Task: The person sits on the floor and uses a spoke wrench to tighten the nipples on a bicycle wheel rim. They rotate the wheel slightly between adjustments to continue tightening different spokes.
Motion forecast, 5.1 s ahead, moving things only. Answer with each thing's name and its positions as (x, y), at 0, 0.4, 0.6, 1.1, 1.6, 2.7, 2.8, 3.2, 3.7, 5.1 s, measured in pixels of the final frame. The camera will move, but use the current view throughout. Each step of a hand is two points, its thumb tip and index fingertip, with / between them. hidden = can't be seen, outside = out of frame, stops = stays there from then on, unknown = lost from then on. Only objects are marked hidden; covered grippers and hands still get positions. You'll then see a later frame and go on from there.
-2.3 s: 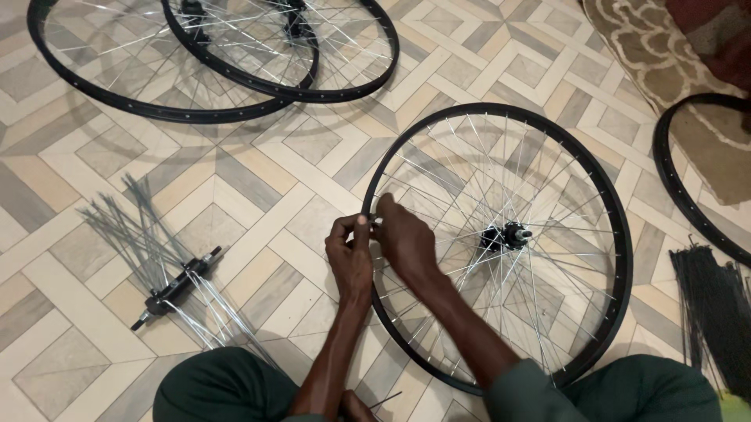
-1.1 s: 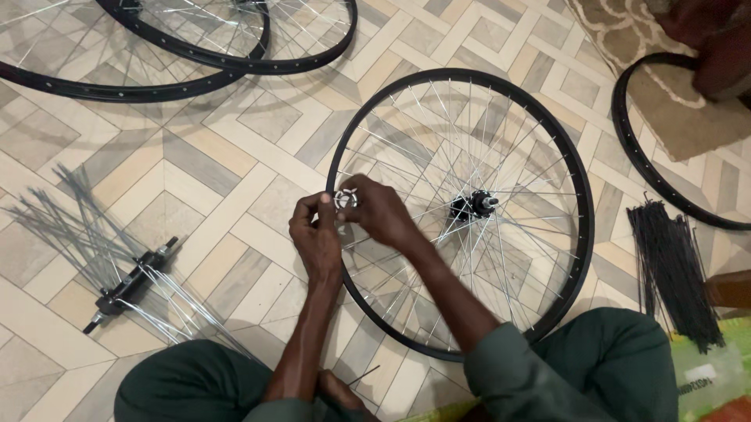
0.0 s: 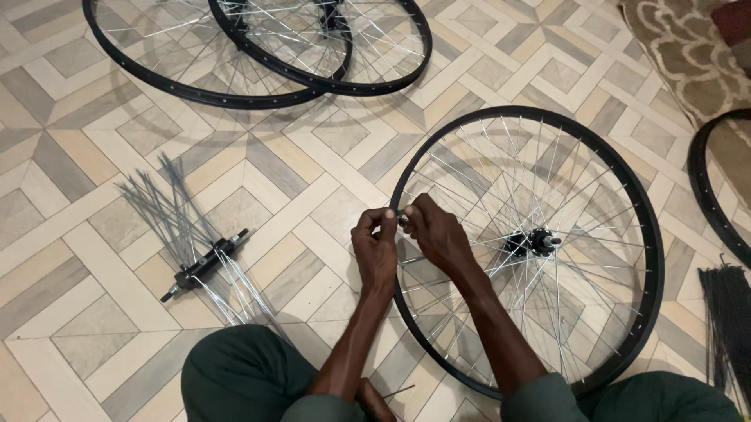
round silver spoke wrench: (404, 219) (402, 217) (419, 212) (418, 256) (404, 260) (405, 209) (408, 213) (402, 211) (403, 209) hidden
right hand: (411, 208)/(412, 218) (405, 228)/(413, 222) (411, 221)/(423, 210) (414, 266)/(414, 242) (401, 267)/(402, 252) (398, 218)/(412, 197) (397, 218)/(410, 208) (399, 214)/(409, 208) (394, 224)/(406, 213) (399, 208)/(404, 201)

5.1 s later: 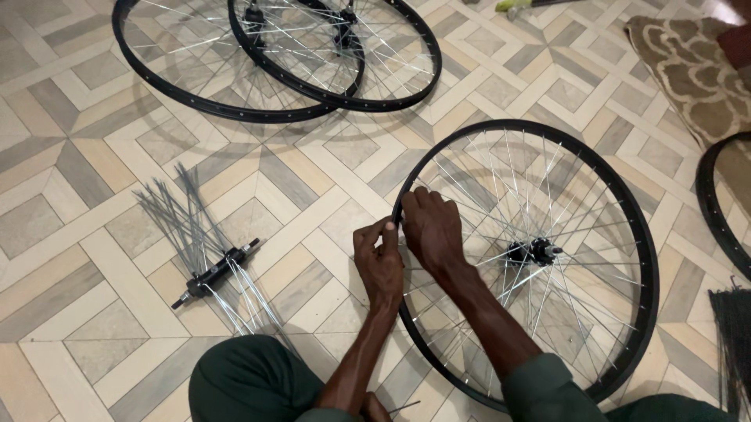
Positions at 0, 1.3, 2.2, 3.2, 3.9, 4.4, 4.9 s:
round silver spoke wrench: hidden (407, 217) (405, 221) (416, 220) (414, 247) (412, 242) (408, 242)
left hand: (390, 224)/(394, 221) (389, 222)/(392, 220) (392, 224)/(393, 221) (391, 223)/(393, 220) (394, 221)/(393, 241) stops
right hand: (405, 217)/(410, 210) (407, 226)/(414, 215) (403, 230)/(413, 215) (410, 233)/(420, 215) (416, 253)/(414, 241) (406, 252)/(414, 241) (405, 256)/(413, 240)

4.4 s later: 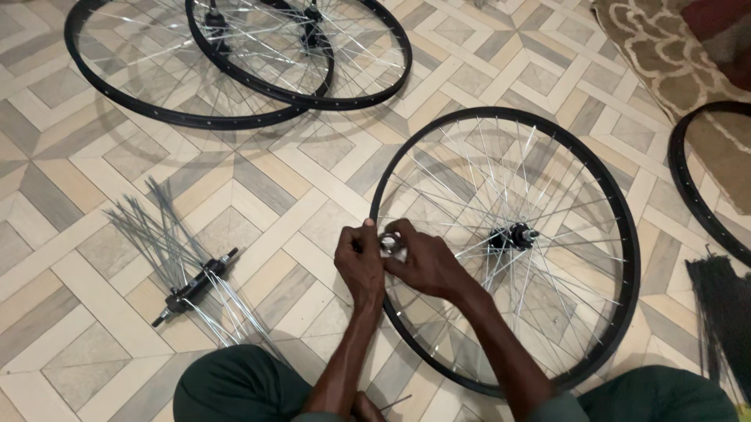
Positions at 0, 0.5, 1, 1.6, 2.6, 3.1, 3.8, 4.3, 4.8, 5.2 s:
round silver spoke wrench: (390, 243) (386, 243) (386, 243) (388, 243) (389, 242) (393, 243) (382, 240) (397, 264) (387, 262) (393, 253)
left hand: (368, 221)/(370, 246) (366, 221)/(368, 245) (370, 222)/(372, 244) (371, 221)/(375, 243) (371, 221)/(374, 241) (370, 221)/(373, 243) (370, 220)/(373, 242) (374, 218)/(373, 240) (370, 221)/(370, 239) (372, 219)/(379, 226)
right hand: (384, 253)/(392, 241) (384, 256)/(391, 240) (385, 254)/(395, 241) (390, 250)/(399, 241) (388, 252)/(392, 243) (394, 249)/(397, 239) (386, 246)/(392, 239) (394, 280)/(395, 259) (390, 278)/(388, 253) (386, 263)/(390, 255)

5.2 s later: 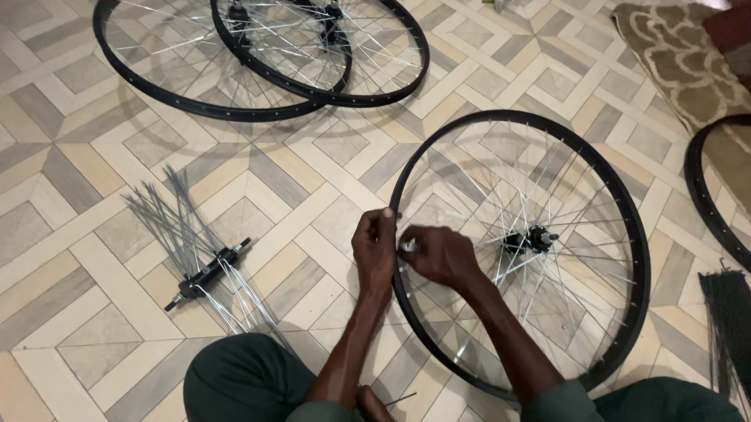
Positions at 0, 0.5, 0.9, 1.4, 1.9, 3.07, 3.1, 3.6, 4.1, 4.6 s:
round silver spoke wrench: (408, 246) (411, 211) stops
right hand: (401, 255)/(405, 248) (402, 221)/(413, 207) (405, 218)/(417, 218) (401, 227)/(411, 210) (398, 223)/(404, 215) (404, 217)/(407, 207) (406, 216)/(407, 204) (392, 218)/(402, 209) (400, 231)/(414, 213) (401, 218)/(415, 215)

